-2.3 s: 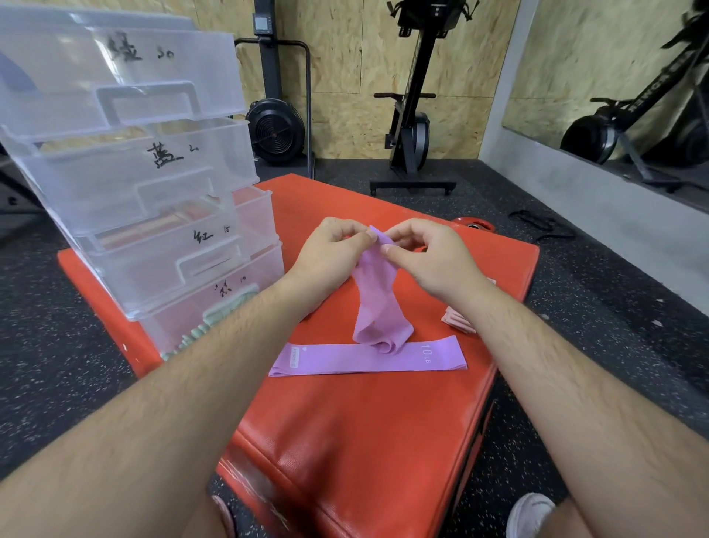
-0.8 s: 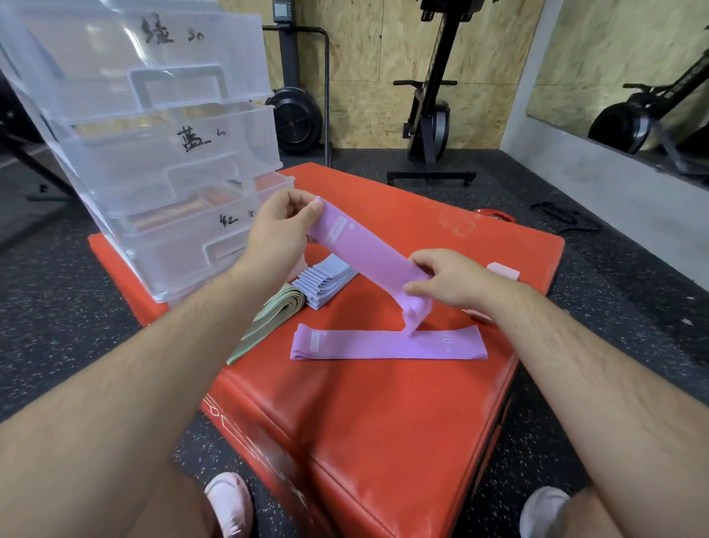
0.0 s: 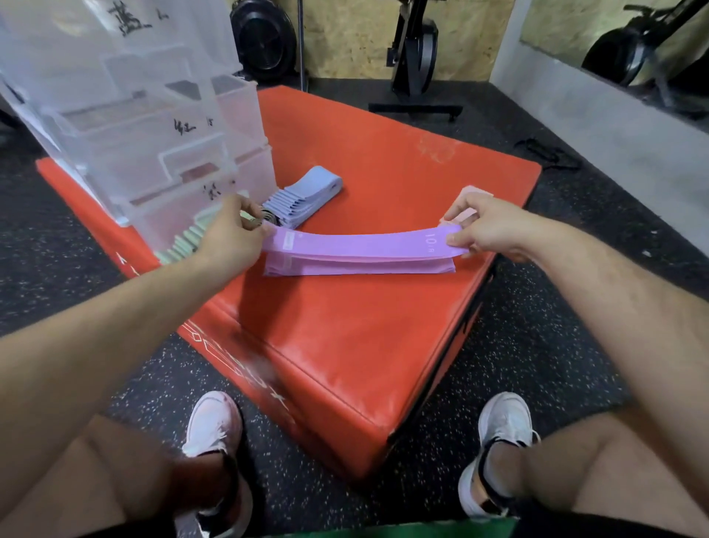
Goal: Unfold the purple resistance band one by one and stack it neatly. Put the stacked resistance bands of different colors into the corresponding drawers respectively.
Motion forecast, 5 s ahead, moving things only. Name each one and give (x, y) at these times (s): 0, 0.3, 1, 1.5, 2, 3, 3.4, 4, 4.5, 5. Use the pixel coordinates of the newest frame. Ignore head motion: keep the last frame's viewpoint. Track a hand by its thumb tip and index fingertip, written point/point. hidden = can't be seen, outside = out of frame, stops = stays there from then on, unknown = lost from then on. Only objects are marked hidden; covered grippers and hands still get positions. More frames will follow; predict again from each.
purple resistance band: (363, 244) (360, 257) (367, 259) (412, 258) hidden hidden hidden hidden hidden hidden
stack of purple resistance bands: (360, 266) (360, 266) (367, 263) (417, 258) (361, 258) (323, 210) stops
stack of green resistance bands: (191, 238) (191, 238) (191, 238) (191, 238) (191, 238) (191, 238) (231, 213) (219, 216) (222, 237) (234, 253)
left hand: (267, 223)/(260, 215) (261, 243)/(270, 240) (346, 259)/(350, 254) (409, 270)/(406, 269) (319, 258)/(315, 262) (271, 247)/(275, 233) (240, 237)/(234, 230) (213, 236)/(209, 236) (236, 272)/(227, 222) (234, 280)/(231, 236)
right hand: (452, 245)/(446, 226) (446, 252)/(443, 246) (442, 263)/(446, 261) (477, 245)/(479, 242) (369, 241)/(378, 239) (307, 220)/(291, 228) (265, 208)/(257, 207) (237, 222)/(252, 214) (247, 251)/(248, 227) (247, 269)/(248, 247)

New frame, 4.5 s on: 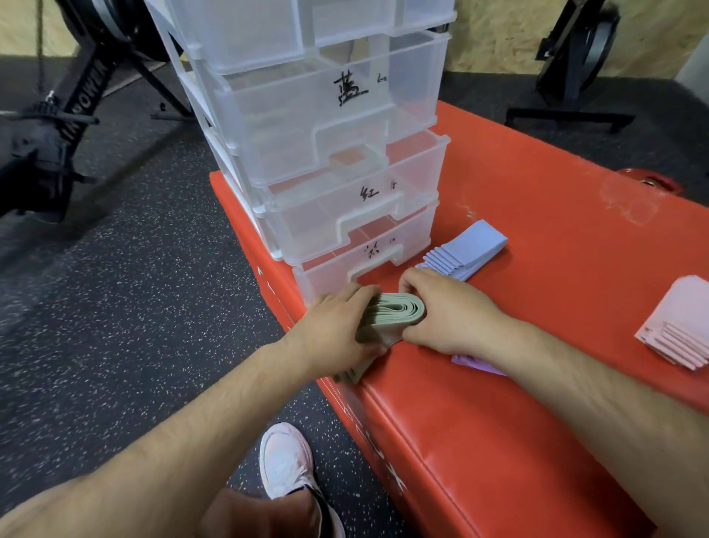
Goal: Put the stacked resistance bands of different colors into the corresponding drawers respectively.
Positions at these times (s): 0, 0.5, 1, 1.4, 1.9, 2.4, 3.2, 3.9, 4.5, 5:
stack of green resistance bands: (382, 316) (385, 333) (387, 275) (409, 52) outside (286, 8) outside stops
stack of blue resistance bands: (465, 251) (465, 251) (465, 251) (465, 251) (465, 251) (465, 251) (465, 251) (480, 245) (469, 254) (480, 216)
clear drawer labeled 绿 (green): (321, 24) (321, 24) (321, 24) (321, 24) (321, 24) (321, 24) outside outside stops
left hand: (384, 348)/(380, 285) (382, 358)/(382, 301) (379, 322)/(365, 281) (434, 63)/outside outside outside (334, 52)/outside (464, 255)/(461, 239) (447, 265)/(440, 259) (471, 252)/(459, 230)
right hand: (403, 333)/(408, 304) (399, 350)/(401, 322) (432, 301)/(428, 259) (500, 84)/outside outside outside (357, 37)/outside (495, 236)/(489, 215) (477, 259)/(486, 258) (499, 224)/(495, 204)

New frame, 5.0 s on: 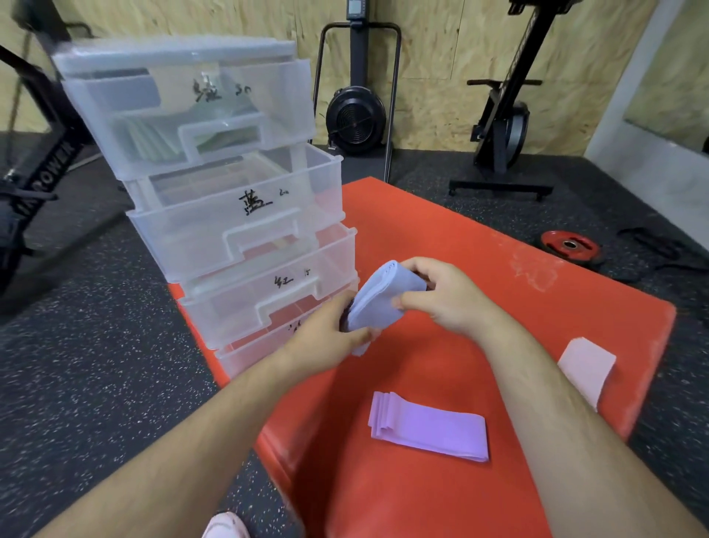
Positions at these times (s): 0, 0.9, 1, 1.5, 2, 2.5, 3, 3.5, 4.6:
stack of blue resistance bands: (382, 297) (228, 111) (230, 122) (249, 165) (212, 219) stops
clear drawer labeled 蓝 (blue): (246, 220) (246, 220) (246, 220) (246, 220) (252, 217) (238, 197) stops
left hand: (379, 329)/(370, 308) (199, 142)/(184, 91) (207, 153)/(199, 108) (232, 178)/(231, 147) (223, 212)/(217, 191) (245, 262)/(229, 217) (341, 286)/(337, 239) (463, 379)/(469, 333) (580, 393)/(561, 355)
right hand: (399, 304)/(394, 287) (272, 124)/(255, 81) (271, 129)/(249, 94) (278, 175)/(270, 145) (298, 194)/(297, 173) (288, 231)/(282, 192) (361, 280)/(352, 240) (473, 387)/(460, 344) (598, 367)/(580, 348)

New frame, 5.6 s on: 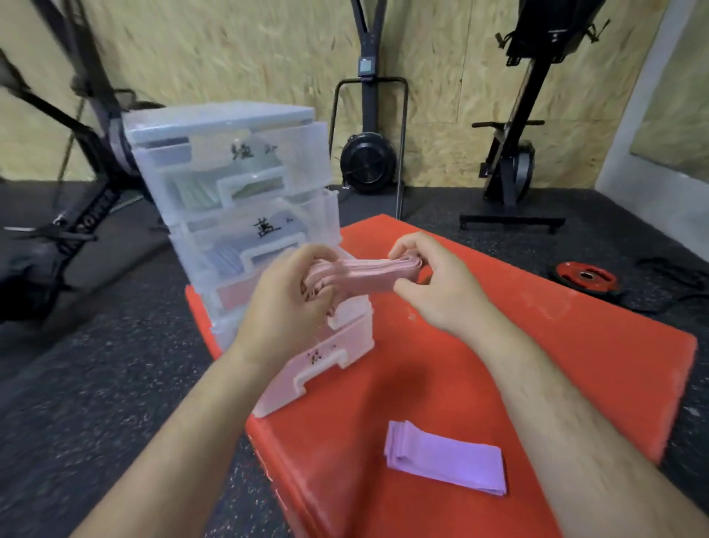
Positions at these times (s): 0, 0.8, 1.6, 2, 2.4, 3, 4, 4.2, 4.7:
stack of purple resistance bands: (445, 458) (445, 458) (445, 458) (445, 458) (459, 457) (431, 413) (299, 338) (181, 337) (181, 337)
stack of pink resistance bands: (360, 276) (297, 299) (256, 312) stops
clear drawer labeled 红 (red): (238, 316) (238, 316) (270, 303) (281, 303) stops
clear drawer labeled 紫 (purple): (316, 361) (316, 361) (316, 361) (316, 361) (316, 361) (316, 361) (316, 361) (316, 361) (296, 362)
left hand: (331, 293)/(342, 265) (272, 293)/(279, 286) (305, 354)/(304, 309) (410, 428)/(418, 376) (430, 454)/(445, 441) (426, 431)/(423, 423) (273, 351)/(277, 341) (280, 352)/(279, 338) (248, 403)/(221, 375)
right hand: (401, 286)/(391, 260) (325, 276)/(316, 269) (331, 324)/(314, 297) (442, 393)/(422, 358) (492, 459)/(491, 428) (465, 393)/(451, 380) (340, 333)/(324, 318) (337, 336)/(325, 318) (273, 405)/(264, 383)

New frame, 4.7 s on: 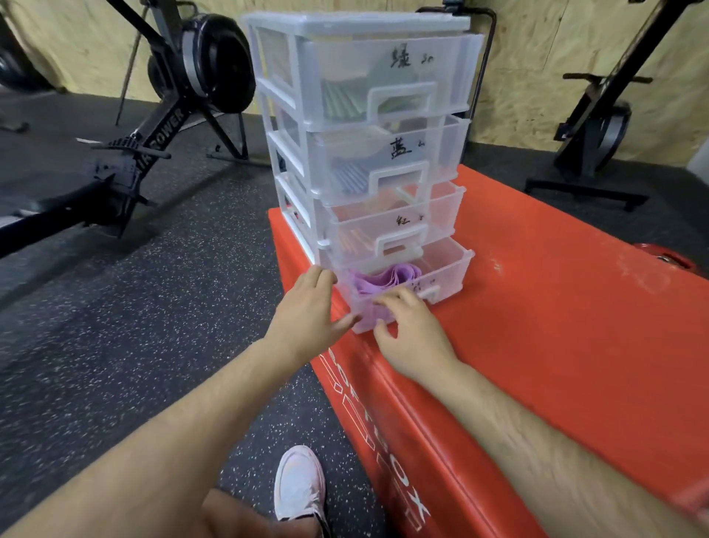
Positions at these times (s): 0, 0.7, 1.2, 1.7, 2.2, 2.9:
clear drawer labeled 蓝 (blue): (393, 159) (393, 159) (393, 159) (393, 159) (390, 159) (347, 146)
clear drawer labeled 红 (red): (397, 230) (397, 230) (392, 229) (383, 209) (329, 211) (329, 211)
clear drawer labeled 紫 (purple): (412, 286) (324, 263) (322, 242) (317, 201) stops
left hand: (358, 317)/(334, 288) (329, 277)/(305, 232) (333, 231)/(307, 204) (331, 211)/(318, 198) (339, 168)/(306, 140) (321, 103)/(291, 78)
right hand: (382, 323)/(372, 302) (349, 307)/(341, 267) (365, 299)/(362, 250) (351, 261)/(344, 211) (359, 220)/(357, 157) (359, 165)/(350, 93)

